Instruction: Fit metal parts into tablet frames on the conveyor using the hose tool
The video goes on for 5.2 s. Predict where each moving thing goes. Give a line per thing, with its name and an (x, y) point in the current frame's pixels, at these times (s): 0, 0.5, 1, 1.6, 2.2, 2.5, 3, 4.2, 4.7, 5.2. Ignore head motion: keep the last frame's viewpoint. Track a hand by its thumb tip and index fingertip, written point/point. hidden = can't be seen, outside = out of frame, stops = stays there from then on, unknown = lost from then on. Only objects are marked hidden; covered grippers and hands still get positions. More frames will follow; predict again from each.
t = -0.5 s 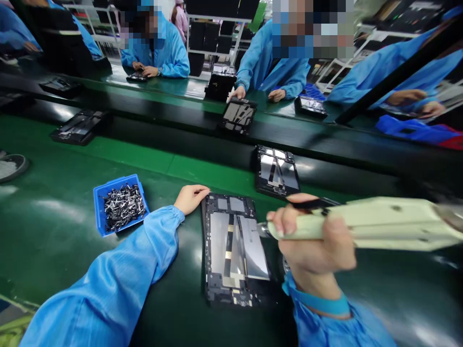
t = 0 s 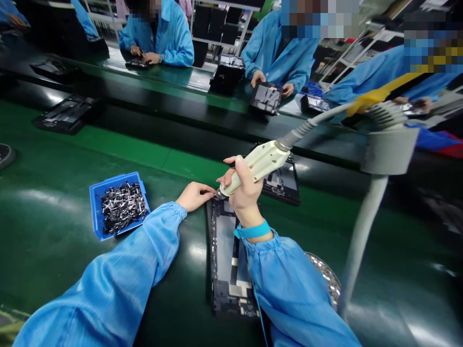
cream electric screwdriver with gray hose: (255, 167) (243, 167) (263, 178) (342, 188) outside outside (336, 306) (421, 281) (438, 288) outside
black tablet frame with silver panels: (231, 256) (231, 256) (231, 256) (240, 259) (226, 190) (199, 145) (230, 158) stops
black tablet frame with silver panels: (279, 177) (279, 177) (279, 177) (279, 177) (279, 177) (279, 177) (229, 150) (242, 264) stops
left hand: (212, 195)/(218, 195) (214, 196)/(217, 198) (206, 193)/(210, 193) (206, 230)/(198, 233) (181, 157)/(171, 151) (181, 126)/(174, 122) (230, 143)/(221, 144) unknown
right hand: (236, 156)/(228, 167) (222, 160)/(221, 173) (246, 170)/(228, 164) (345, 173)/(304, 165) outside/(430, 221) outside/(323, 286) (323, 329)/(285, 286) (412, 277)/(344, 245) (434, 282)/(356, 247) outside/(374, 253)

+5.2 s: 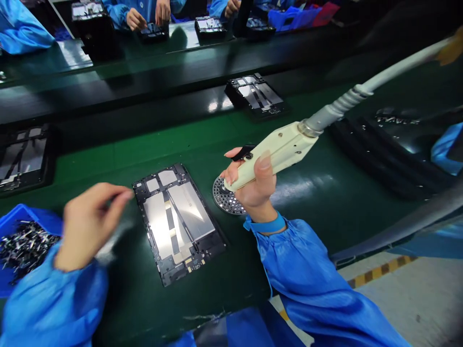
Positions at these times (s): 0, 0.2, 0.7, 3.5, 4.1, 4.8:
cream electric screwdriver with gray hose: (272, 155) (275, 154) (300, 153) (190, 300) (237, 235) (270, 188)
small thin metal part: hidden hidden hidden (62, 203) (184, 212) (149, 195)
left hand: (131, 197)/(129, 196) (212, 197)/(212, 193) (218, 188)/(219, 192) (50, 216)/(63, 201) (182, 219)/(186, 217) (144, 198)/(142, 196)
right hand: (262, 154)/(230, 156) (267, 155)/(233, 157) (289, 155)/(248, 155) (224, 321)/(167, 273) unknown

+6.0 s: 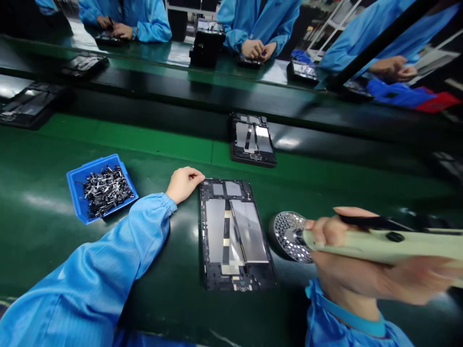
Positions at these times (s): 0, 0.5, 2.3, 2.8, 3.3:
cream electric screwdriver with gray hose: (387, 247) (244, 145) hidden outside outside
black tablet frame with silver panels: (234, 233) (234, 233) (167, 145) (143, 129) (123, 115)
black tablet frame with silver panels: (252, 139) (252, 139) (252, 139) (252, 139) (224, 119)
left hand: (201, 177)/(202, 179) (204, 178)/(205, 181) (170, 126)/(157, 125) unknown
right hand: (460, 265)/(335, 214) (233, 138)/(215, 147) unknown

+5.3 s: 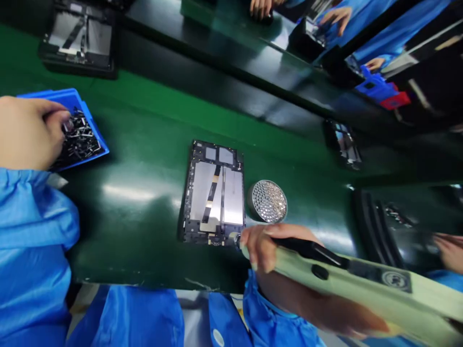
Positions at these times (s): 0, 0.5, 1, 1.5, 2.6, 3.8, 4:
cream electric screwdriver with gray hose: (354, 284) (302, 271) (390, 295) (385, 224) (389, 226) (248, 88) (243, 90)
small thin metal part: hidden (142, 131) (233, 205) (226, 178) (202, 130) hidden hidden
right hand: outside/(275, 235) (358, 312)/(244, 244) (407, 301)/(311, 237) (388, 227)/(327, 193) (389, 228)/(325, 194) (239, 69)/(214, 95) (227, 77)/(210, 102)

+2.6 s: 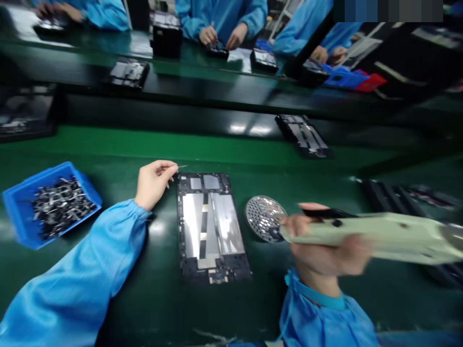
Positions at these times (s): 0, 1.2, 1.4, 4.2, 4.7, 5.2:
cream electric screwdriver with gray hose: (369, 236) (199, 136) (195, 138) hidden (341, 184) (354, 182)
black tablet frame with silver panels: (304, 136) (304, 136) (304, 136) (304, 136) (254, 121) (237, 116)
left hand: (176, 167)/(175, 168) (184, 176)/(186, 177) (184, 176)/(186, 178) (202, 192)/(207, 188) (238, 122)/(228, 119) (217, 106)/(207, 103)
right hand: (367, 239)/(304, 208) (185, 128)/(178, 142) (178, 134)/(177, 149) unknown

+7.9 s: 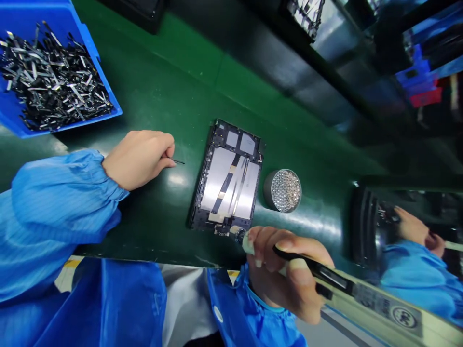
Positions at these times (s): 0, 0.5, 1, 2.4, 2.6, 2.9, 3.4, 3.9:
cream electric screwdriver with gray hose: (351, 294) (379, 321) outside hidden hidden outside (323, 58) (339, 59)
small thin metal part: (178, 162) (245, 202) (239, 202) (223, 119) (222, 123) (220, 124) hidden hidden
left hand: (173, 159)/(167, 160) (242, 200)/(240, 202) (235, 197)/(233, 201) (221, 117)/(216, 121) (218, 121)/(215, 125) (213, 122)/(215, 125) stops
right hand: (290, 264)/(282, 249) (306, 278)/(295, 258) (408, 261)/(372, 242) unknown

